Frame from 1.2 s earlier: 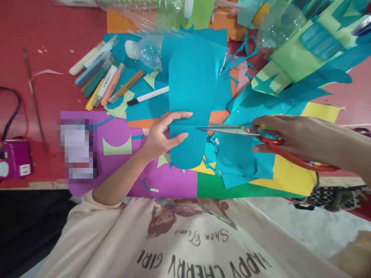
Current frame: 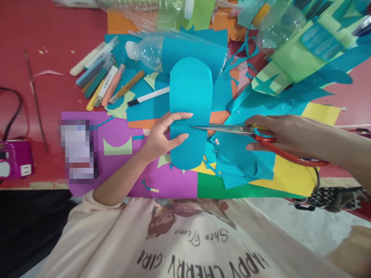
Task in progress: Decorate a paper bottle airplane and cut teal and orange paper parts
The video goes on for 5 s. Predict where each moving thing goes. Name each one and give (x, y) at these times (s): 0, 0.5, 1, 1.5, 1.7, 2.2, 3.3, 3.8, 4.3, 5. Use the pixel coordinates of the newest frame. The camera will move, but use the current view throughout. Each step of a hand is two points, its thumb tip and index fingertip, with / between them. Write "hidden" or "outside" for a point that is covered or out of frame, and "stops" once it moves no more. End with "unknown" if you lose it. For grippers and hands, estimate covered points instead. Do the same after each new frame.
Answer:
scissors with red and yellow handles: (254, 132) (256, 132) (255, 132) (254, 132) (254, 132) (245, 135) (245, 136) (241, 137) (242, 137) (237, 138)
left hand: (190, 137)/(191, 117) (190, 138)/(191, 117) (190, 138)/(191, 118) (190, 137)/(192, 117) (189, 137)/(192, 117) (191, 138)/(193, 119) (193, 140)/(194, 120) (194, 141)/(196, 122) stops
right hand: (246, 147)/(244, 133) (247, 147)/(245, 133) (247, 147)/(245, 133) (250, 147)/(247, 130) (247, 146)/(243, 131) (233, 147)/(237, 135) (233, 149)/(236, 135) (229, 151)/(235, 136) (231, 149)/(234, 135) (223, 151)/(229, 138)

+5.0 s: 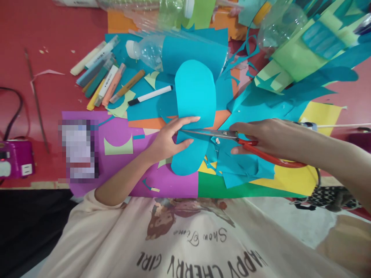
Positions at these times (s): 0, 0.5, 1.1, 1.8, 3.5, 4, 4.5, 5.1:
scissors with red and yellow handles: (238, 137) (240, 134) (206, 123) (210, 123) (210, 123) (210, 123) (205, 122) (260, 134)
longer rounded teal paper piece: (195, 93) (188, 90) (151, 64) (163, 75) (204, 99) (200, 113) (144, 135) (136, 138)
shorter rounded teal paper piece: (190, 154) (185, 149) (175, 133) (179, 137) (178, 132) (176, 120) (137, 114) (126, 130)
blue hot glue gun: (307, 128) (307, 128) (307, 128) (300, 132) (313, 122) stops
left hand: (193, 139)/(200, 120) (187, 131)/(194, 113) (173, 123)/(164, 91) (178, 127)/(172, 96) (179, 120)/(171, 96) (184, 123)/(180, 114) (129, 121)/(125, 106) (132, 131)/(132, 119)
right hand: (224, 150)/(230, 137) (228, 146)/(232, 134) (216, 132)/(212, 119) (283, 146)/(299, 146) (208, 123)/(216, 127) (200, 132)/(218, 135) (221, 134)/(209, 114) (262, 149)/(264, 129)

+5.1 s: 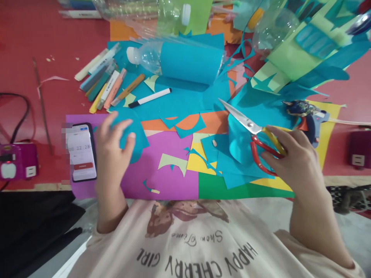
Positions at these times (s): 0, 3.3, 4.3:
scissors with red and yellow handles: (259, 134) (257, 147) (257, 147)
longer rounded teal paper piece: (137, 139) (122, 138) (122, 138)
shorter rounded teal paper piece: (126, 131) (113, 133) (115, 132)
orange paper sheet: (190, 124) (193, 140) (207, 156)
left hand: (132, 132)/(132, 121) (160, 171)/(149, 154) (132, 151)/(121, 135)
right hand: (262, 149)/(263, 128) (250, 127)/(259, 108) (208, 171)/(198, 155)

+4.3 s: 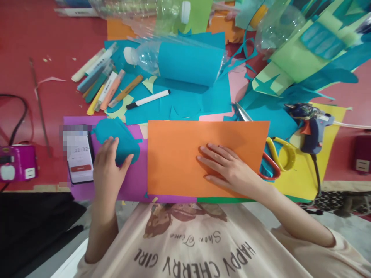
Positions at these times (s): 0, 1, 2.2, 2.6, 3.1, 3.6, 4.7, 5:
scissors with red and yellow handles: (269, 148) (272, 147) (299, 141) (267, 147) (262, 132) stops
shorter rounded teal paper piece: (113, 134) (180, 116) (193, 108) (189, 109) (186, 108) (179, 110) (171, 115) (173, 110)
orange paper sheet: (206, 159) (209, 162) (228, 154) (216, 158) (205, 156) stops
white marker pen: (151, 98) (151, 98) (151, 98) (151, 98) (151, 98) (151, 98) (165, 88) (222, 102)
black marker cap: (131, 106) (131, 106) (131, 106) (131, 106) (131, 106) (131, 106) (151, 83) (210, 98)
left hand: (131, 153)/(120, 137) (184, 142)/(190, 132) (202, 147)/(206, 123) (196, 150)/(201, 127) (196, 148)/(200, 126) (189, 152)/(190, 129) stops
right hand: (207, 174)/(197, 158) (270, 155)/(273, 138) (291, 161)/(302, 134) (269, 165)/(268, 142) (265, 141)/(268, 125) (205, 154)/(201, 132) (160, 92)/(159, 92) (213, 103)/(210, 104)

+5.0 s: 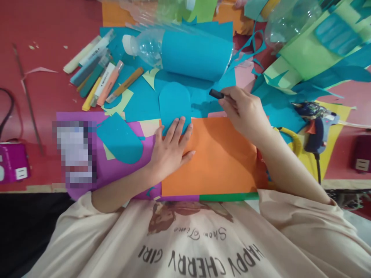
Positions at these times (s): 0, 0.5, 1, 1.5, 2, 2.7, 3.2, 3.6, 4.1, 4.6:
white marker pen: (230, 99) (225, 101) (251, 81) (242, 108) (228, 116) (221, 120) (221, 122) (222, 122) (221, 122) (236, 110)
right hand: (218, 100)/(214, 101) (216, 102)/(218, 106) (244, 87)/(243, 63) (219, 101)/(206, 108) (207, 109)/(206, 116) (198, 121)/(201, 122) (198, 122)/(202, 125) (198, 122)/(202, 126) (197, 123)/(202, 125) (217, 101)/(209, 100)

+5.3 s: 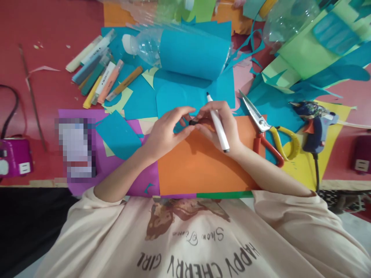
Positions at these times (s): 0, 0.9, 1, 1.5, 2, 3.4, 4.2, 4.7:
scissors with red and yellow handles: (267, 130) (267, 130) (267, 130) (267, 130) (267, 130) (264, 131) (269, 123) (268, 122)
orange paper sheet: (207, 156) (207, 156) (207, 156) (207, 156) (207, 156) (208, 159) (198, 169) (187, 166)
white marker pen: (217, 124) (220, 119) (218, 120) (217, 120) (214, 120) (134, 88) stops
black marker cap: (194, 122) (189, 123) (188, 124) (192, 128) (187, 123) hidden hidden hidden
left hand: (194, 125)/(194, 116) (189, 129)/(186, 123) (188, 131)/(187, 126) (188, 135)/(190, 134) (182, 125)/(187, 118) (178, 129)/(177, 128) (167, 135)/(166, 138) (155, 128)/(157, 131)
right hand: (195, 124)/(203, 111) (210, 109)/(206, 121) (207, 111)/(206, 123) (204, 113)/(208, 124) (199, 124)/(196, 122) (247, 145)/(260, 121) (254, 131)/(252, 121) (267, 141)/(276, 125)

